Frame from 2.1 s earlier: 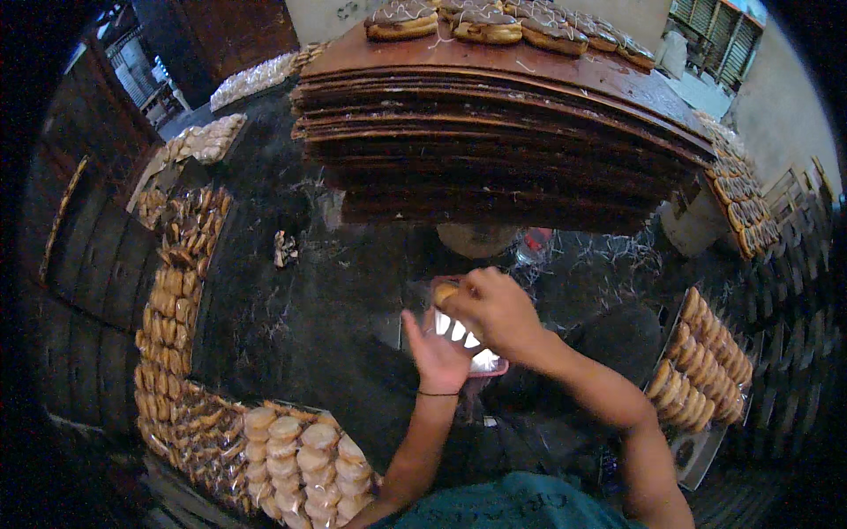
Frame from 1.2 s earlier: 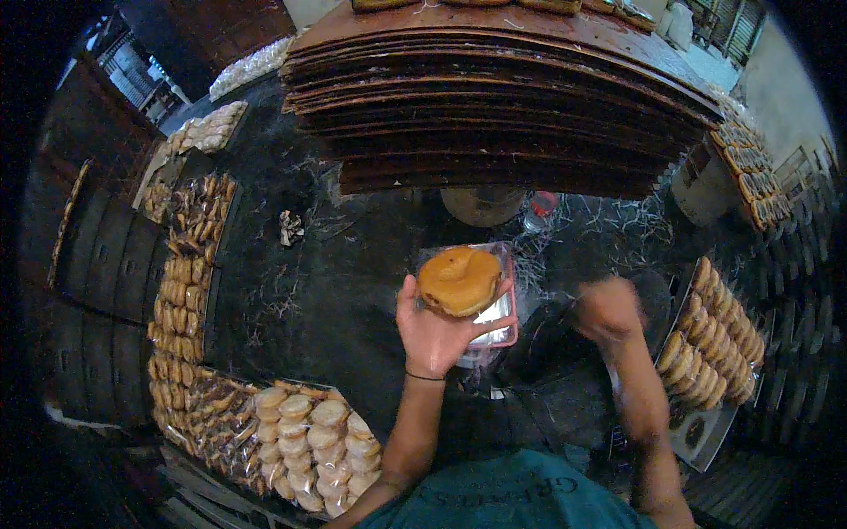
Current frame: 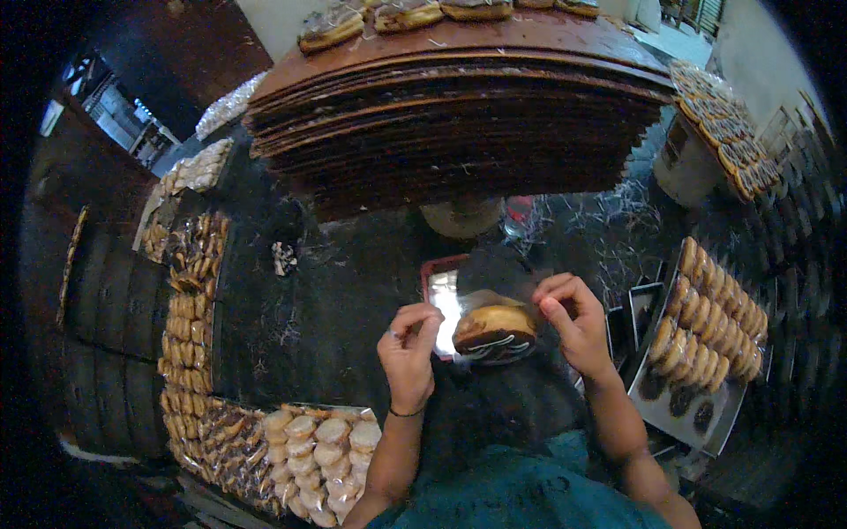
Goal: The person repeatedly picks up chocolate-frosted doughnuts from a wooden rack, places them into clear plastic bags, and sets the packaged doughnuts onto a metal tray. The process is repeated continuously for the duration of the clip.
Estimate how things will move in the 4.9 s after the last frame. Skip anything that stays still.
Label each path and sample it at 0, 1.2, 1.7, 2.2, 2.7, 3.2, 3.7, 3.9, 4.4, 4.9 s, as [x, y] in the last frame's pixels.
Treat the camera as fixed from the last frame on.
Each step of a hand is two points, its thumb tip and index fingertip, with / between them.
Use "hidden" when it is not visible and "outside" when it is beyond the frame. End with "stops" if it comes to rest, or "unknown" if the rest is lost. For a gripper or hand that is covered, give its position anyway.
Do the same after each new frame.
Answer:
chocolate doughnut in clear bag: [495, 332] [501, 327] [560, 332] [745, 403] [723, 385] [720, 371] hidden hidden hidden hidden
clear plastic bag: hidden hidden hidden hidden hidden hidden hidden hidden [430, 297] [467, 365]
left hand: [442, 320]/[438, 315] [455, 338]/[457, 351] [501, 351]/[504, 331] [373, 318]/[375, 299] [392, 331]/[397, 313] [445, 366]/[432, 333] [462, 377]/[456, 349] [459, 374]/[453, 346] [435, 339]/[444, 324] [430, 325]/[435, 262]
right hand: [542, 303]/[545, 301] [538, 339]/[545, 346] [598, 365]/[573, 325] [740, 402]/[748, 401] [730, 385]/[734, 382] [453, 302]/[455, 287] [459, 323]/[465, 306] [456, 321]/[460, 306] [453, 305]/[431, 296] [520, 401]/[470, 377]

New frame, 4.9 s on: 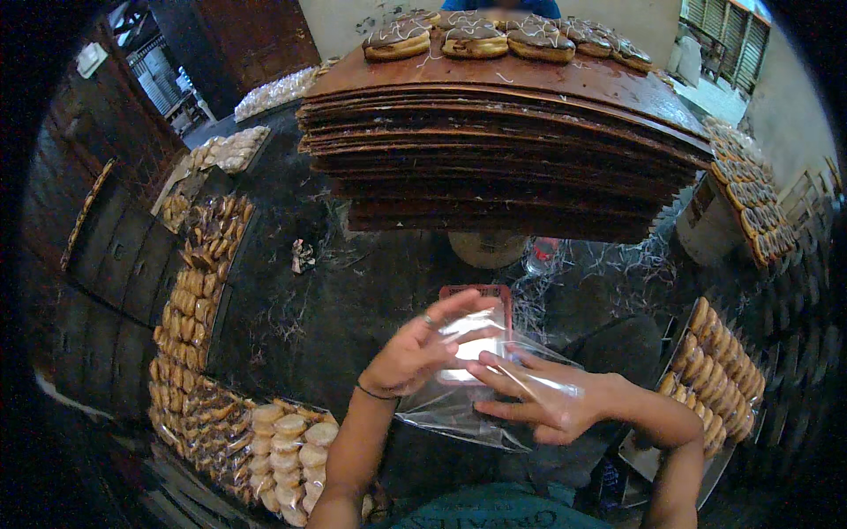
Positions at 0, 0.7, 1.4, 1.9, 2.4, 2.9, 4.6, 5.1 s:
chocolate-frosted doughnut: [540, 42] [540, 42] [548, 46] [544, 19] [529, 298] [455, 298] [436, 299] [495, 339]
clear plastic bag: [483, 390] [480, 358] [396, 282] [397, 281] [425, 302] [447, 291] [436, 295] [488, 327]
left hand: [456, 348]/[468, 287] [431, 365]/[443, 316] [394, 296]/[398, 281] [385, 294]/[392, 275] [359, 285]/[408, 262] [366, 299]/[412, 267] [391, 294]/[435, 277] [424, 322]/[433, 301]
right hand: [525, 431]/[482, 402] [458, 395]/[440, 350] [561, 68]/[577, 19] [572, 57]/outside [567, 326]/[535, 237] [462, 335]/[495, 247] [519, 358]/[518, 344] [527, 303]/[526, 305]

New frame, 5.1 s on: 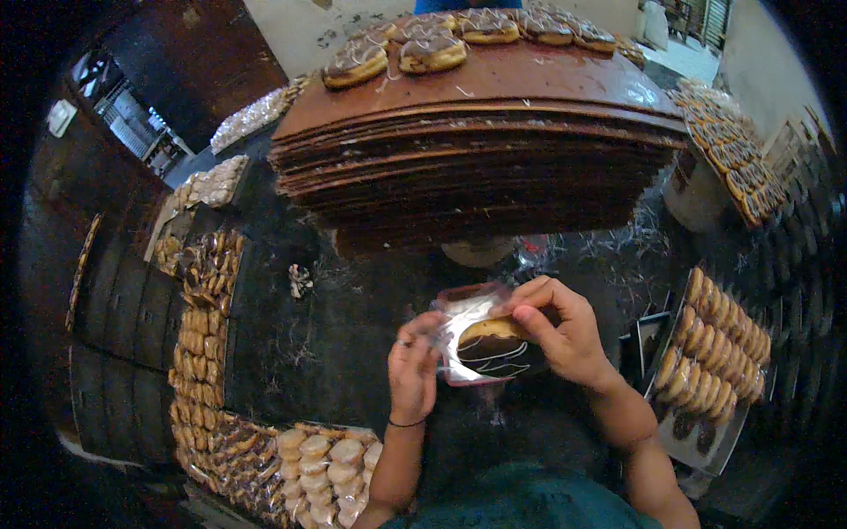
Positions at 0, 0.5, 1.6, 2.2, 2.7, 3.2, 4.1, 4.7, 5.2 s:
chocolate-frosted doughnut: [494, 346] [532, 384] [517, 363] [705, 388] [725, 419] [733, 406] hidden hidden hidden
clear plastic bag: [484, 337] [535, 367] [520, 360] [703, 385] [725, 419] [733, 406] hidden hidden hidden
clear plastic bag: hidden hidden hidden hidden hidden hidden hidden [441, 327] [498, 393]
left hand: [425, 339]/[431, 317] [500, 342]/[492, 330] [474, 367]/[479, 370] [482, 368]/[488, 352] [431, 335]/[436, 323] [426, 360]/[428, 351] [486, 406]/[484, 376] [463, 370]/[474, 358] [448, 390]/[459, 306]
right hand: [518, 313]/[517, 315] [571, 346]/[574, 333] [553, 368]/[558, 361] [711, 410]/[711, 389] [728, 416]/[733, 415] [741, 416]/[750, 418] [470, 345]/[479, 326] [460, 328]/[445, 325] [499, 419]/[471, 398]

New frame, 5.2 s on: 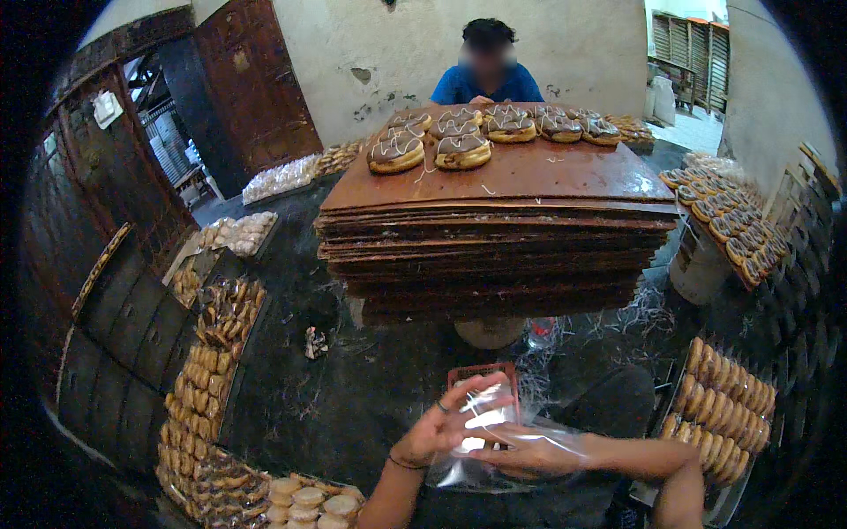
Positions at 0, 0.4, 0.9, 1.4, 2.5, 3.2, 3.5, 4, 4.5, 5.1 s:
chocolate-frosted doughnut: [462, 151] [462, 151] [461, 151] [452, 139] [459, 385] [438, 397] [451, 379] [461, 379] [433, 367] [403, 393]
clear plastic bag: [496, 450] [474, 426] [396, 392] [397, 394] [416, 390] [447, 396] [445, 377] [458, 379] [424, 366] [402, 389]
left hand: [452, 442]/[466, 373] [425, 424]/[433, 390] [362, 408]/[373, 385] [356, 406]/[373, 385] [359, 412]/[385, 373] [384, 401]/[420, 375] [407, 385]/[447, 370] [426, 381]/[451, 365] [402, 378]/[430, 352] [374, 392]/[406, 375]
right hand: [496, 477]/[471, 455] [470, 453]/[452, 426] [477, 167]/[500, 113] [472, 171]/[471, 87] [471, 423]/[481, 331] [468, 378]/[465, 369] [455, 428]/[444, 415] [481, 473]/[472, 464] [455, 450]/[446, 434] [529, 392]/[526, 391]

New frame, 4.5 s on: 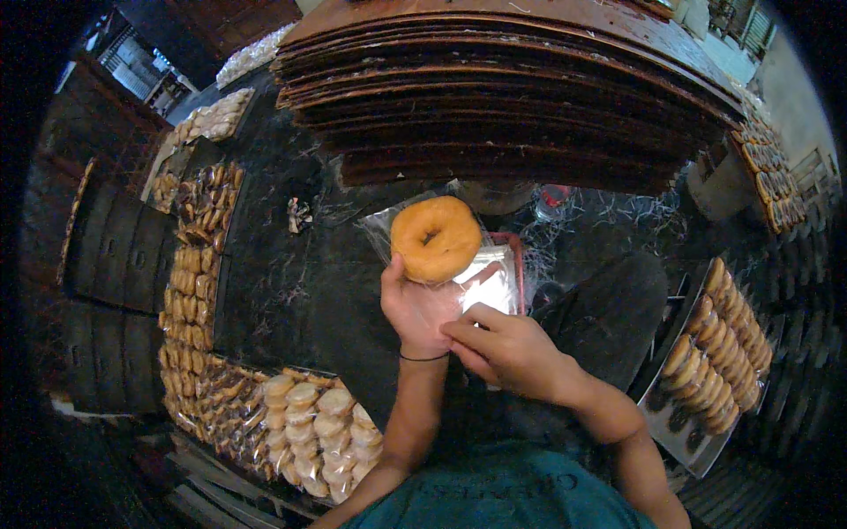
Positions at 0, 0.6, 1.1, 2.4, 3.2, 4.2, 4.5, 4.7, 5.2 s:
chocolate-frosted doughnut: [435, 238] [398, 270] [396, 276] [539, 363] [533, 361] [539, 333] [676, 363] [733, 442] [724, 421]
clear plastic bag: [425, 238] [397, 266] [394, 272] [543, 349] [535, 350] [538, 330] [674, 358] [734, 443] [724, 421]
left hand: [395, 255]/[433, 218] [361, 273]/[400, 247] [359, 282]/[392, 255] [520, 329]/[509, 294] [514, 321]/[513, 310] [497, 343]/[503, 326] [488, 322]/[502, 305] [395, 288]/[400, 271] [389, 276]/[393, 259]
right hand: [463, 352]/[452, 332] [562, 285]/[555, 281] [495, 172]/[466, 223] [589, 320]/[583, 324] [574, 325]/[568, 321] [606, 382]/[578, 328] [692, 393]/[692, 360] [732, 450]/[738, 446] [727, 420]/[732, 419]

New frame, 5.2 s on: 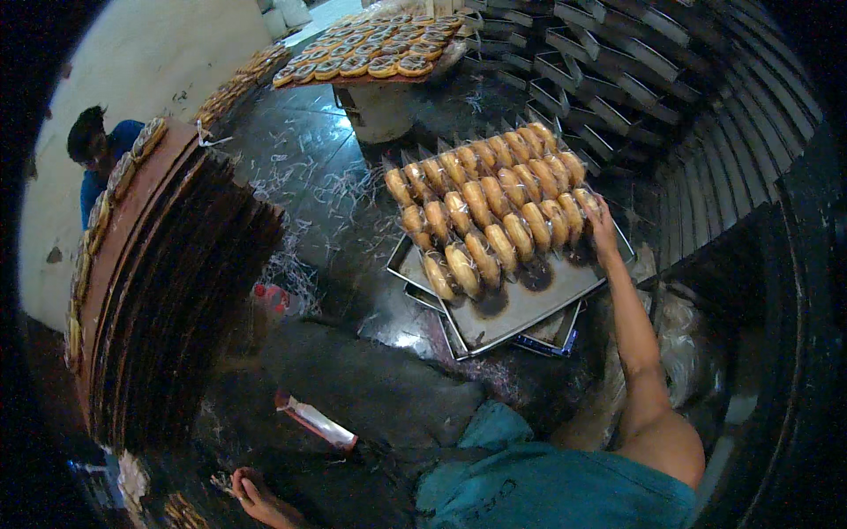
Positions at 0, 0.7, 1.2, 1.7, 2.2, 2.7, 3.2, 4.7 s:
chocolate-frosted doughnut: [588, 208] [570, 206] hidden hidden hidden hidden hidden hidden
chocolate-frosted doughnut: hidden hidden hidden hidden [93, 234] [93, 234] [93, 234] [94, 354]
clear plastic bag: [588, 208] [570, 206] hidden hidden hidden hidden hidden hidden
clear plastic bag: hidden hidden hidden hidden [275, 430] [275, 452] [246, 462] [237, 480]
left hand: [240, 478]/[236, 467] [263, 492]/[260, 483] [299, 479]/[287, 470] [307, 476]/[294, 466] [272, 454]/[280, 435] [229, 465]/[212, 417] [241, 491]/[225, 466] [233, 502]/[219, 481]
right hand: [586, 206]/[592, 194] [576, 195]/[572, 176] [336, 406]/[326, 387] [338, 406]/[330, 390] [291, 427]/[283, 434] [318, 467]/[282, 471] [282, 471]/[263, 469] unknown

